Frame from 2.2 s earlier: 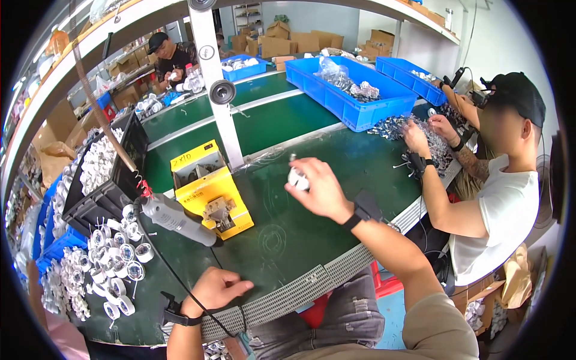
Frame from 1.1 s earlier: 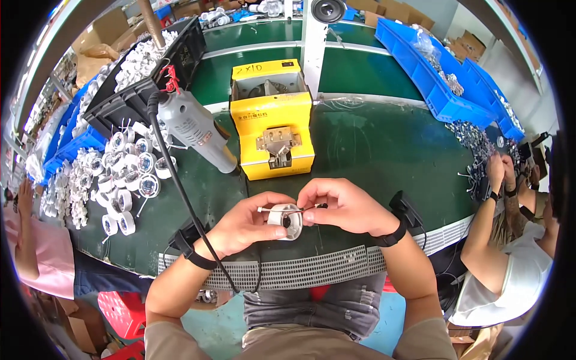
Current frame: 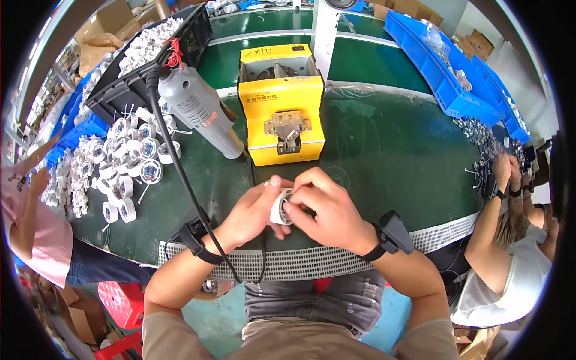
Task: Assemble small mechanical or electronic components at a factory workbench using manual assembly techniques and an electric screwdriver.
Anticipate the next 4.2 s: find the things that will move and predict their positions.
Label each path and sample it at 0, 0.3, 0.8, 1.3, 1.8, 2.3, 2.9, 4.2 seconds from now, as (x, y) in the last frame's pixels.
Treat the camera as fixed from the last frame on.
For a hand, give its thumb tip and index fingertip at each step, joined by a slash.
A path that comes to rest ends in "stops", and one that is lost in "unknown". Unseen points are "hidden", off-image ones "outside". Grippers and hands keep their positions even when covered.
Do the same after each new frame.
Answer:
white round housing with wired board: (283, 207) (277, 190) (280, 188) (285, 193) (292, 195) (286, 192) (282, 185) (281, 187)
left hand: (276, 175)/(299, 192) (264, 170)/(287, 164) (272, 178)/(289, 161) (280, 189)/(296, 164) (288, 201)/(292, 154) (285, 200)/(289, 163) (283, 200)/(289, 164) (284, 207)/(291, 166)
right hand: (293, 209)/(299, 204) (302, 197)/(302, 184) (300, 196)/(291, 186) (294, 201)/(295, 191) (296, 201)/(294, 172) (293, 195)/(286, 174) (293, 197)/(293, 185) (300, 205)/(293, 198)

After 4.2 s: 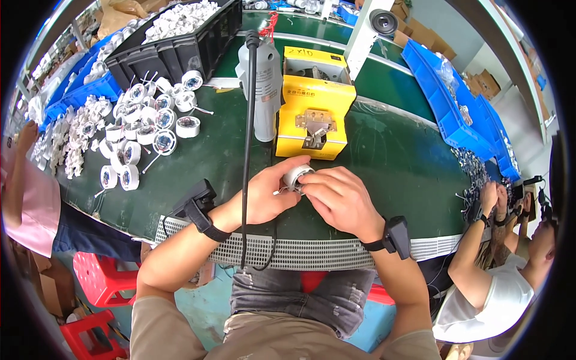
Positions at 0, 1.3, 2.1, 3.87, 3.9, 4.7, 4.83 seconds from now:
grey electric screwdriver: (264, 88) (264, 88) (264, 88) (377, 70) (378, 70) (351, 104) (349, 102)
left hand: (296, 198)/(309, 161) (304, 198)/(311, 161) (302, 191)/(310, 165) (292, 172)/(300, 164) stops
right hand: (313, 197)/(310, 190) (314, 200)/(309, 192) (312, 185)/(316, 171) (353, 68)/(348, 70) (351, 67)/(346, 69) (310, 116)/(318, 102) (304, 119)/(314, 105)

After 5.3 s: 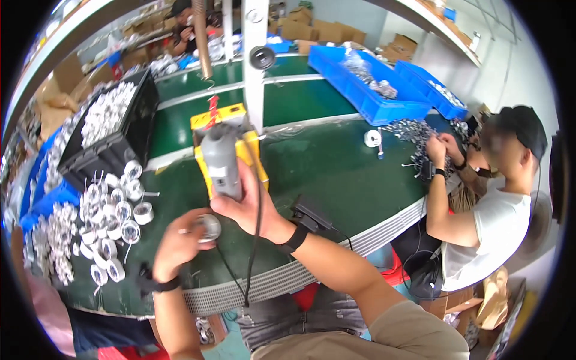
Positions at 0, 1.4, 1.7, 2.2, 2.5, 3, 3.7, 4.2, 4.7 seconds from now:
grey electric screwdriver: (222, 164) (174, 169) stops
white round housing with wired board: (207, 228) (127, 233) stops
white round housing with wired board: (373, 139) (245, 222) (249, 232) (252, 235) (252, 231) (250, 225) (244, 219) (254, 223) (256, 225)
left hand: (202, 228)/(209, 214) (225, 204)/(248, 207) (229, 208)/(251, 216) (232, 209)/(255, 217) (236, 210)/(255, 212) (239, 212)/(250, 205) (229, 209)/(236, 195) (254, 226)/(252, 198) (249, 226)/(250, 192)
right hand: (209, 202)/(215, 166) (266, 218)/(267, 217) (269, 241)/(273, 237) (276, 242)/(278, 241) (273, 232)/(275, 237) (270, 224)/(272, 214) (274, 218)/(270, 207) (268, 226)/(266, 219) (263, 227)/(261, 208)

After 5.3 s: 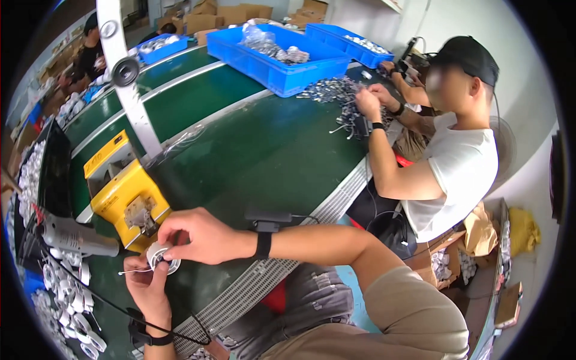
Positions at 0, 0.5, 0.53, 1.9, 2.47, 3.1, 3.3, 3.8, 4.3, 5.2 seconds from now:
grey electric screwdriver: (79, 238) (79, 238) (78, 233) (116, 208) (108, 230) (111, 243) (141, 218) (120, 214) (82, 234) (82, 234)
white round housing with wired board: (163, 257) (184, 268) (185, 269) (174, 253) (172, 255) (170, 258) (140, 267) (105, 307) stops
white round housing with wired board: hidden hidden hidden hidden hidden hidden hidden (306, 113) (299, 98) (183, 271)
left hand: (164, 265)/(146, 261) (180, 255)/(174, 244) (180, 254)/(174, 242) (174, 248)/(178, 237) (172, 249)/(176, 238) (166, 249)/(172, 241) (139, 270)/(136, 253) (133, 315)/(121, 298) (140, 334)/(145, 333) (139, 262)/(152, 240)
right hand: (171, 255)/(166, 241) (104, 260)/(89, 218) (105, 259)/(90, 216) (144, 204)/(133, 178) (140, 227)/(131, 198) (144, 258)/(129, 216) (161, 234)/(151, 191) (135, 239)/(134, 201) (264, 105)/(285, 91) (184, 291)/(162, 259)

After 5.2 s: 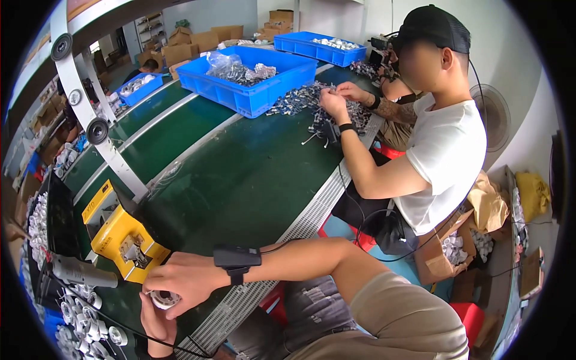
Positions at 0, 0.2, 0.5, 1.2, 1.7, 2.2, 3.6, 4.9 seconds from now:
grey electric screwdriver: (83, 272) (83, 272) (83, 272) (83, 272) (83, 272) (83, 272) (83, 272) (88, 218)
white round housing with wired board: (165, 297) (164, 295) (160, 291) (158, 302) (153, 291) (154, 294) (161, 294) (163, 287)
left hand: (136, 294)/(146, 274) (141, 292)/(153, 278) (141, 291)/(151, 280) (142, 288)/(170, 282) (150, 291)/(161, 276) (154, 292)/(159, 272) (174, 288)/(165, 268) (169, 279)/(169, 266)
right hand: (175, 315)/(152, 290) (172, 315)/(150, 290) (161, 278)/(162, 276) (180, 296)/(179, 290) (179, 285)/(168, 276) (175, 286)/(165, 283) (173, 282)/(163, 272) (100, 217)/(98, 194)

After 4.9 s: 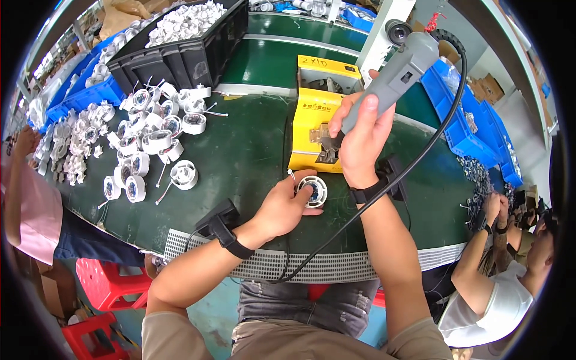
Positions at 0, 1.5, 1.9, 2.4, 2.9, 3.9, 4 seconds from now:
grey electric screwdriver: (387, 85) (380, 149) (375, 163) (350, 122) stops
white round housing with wired board: hidden (454, 168) (454, 168) (444, 161) (379, 196) (320, 196) (323, 197)
left hand: (310, 187)/(315, 175) (311, 183)/(316, 176) (229, 164)/(225, 127) (273, 194)/(274, 188) (312, 200)/(315, 190) (292, 211)/(302, 174) (300, 208)/(308, 173)
right hand: (374, 93)/(368, 71) (340, 173)/(334, 127) (355, 169)/(357, 140) (433, 162)/(442, 159) (345, 201)/(360, 185) (317, 187)/(313, 184) (327, 179)/(320, 177)

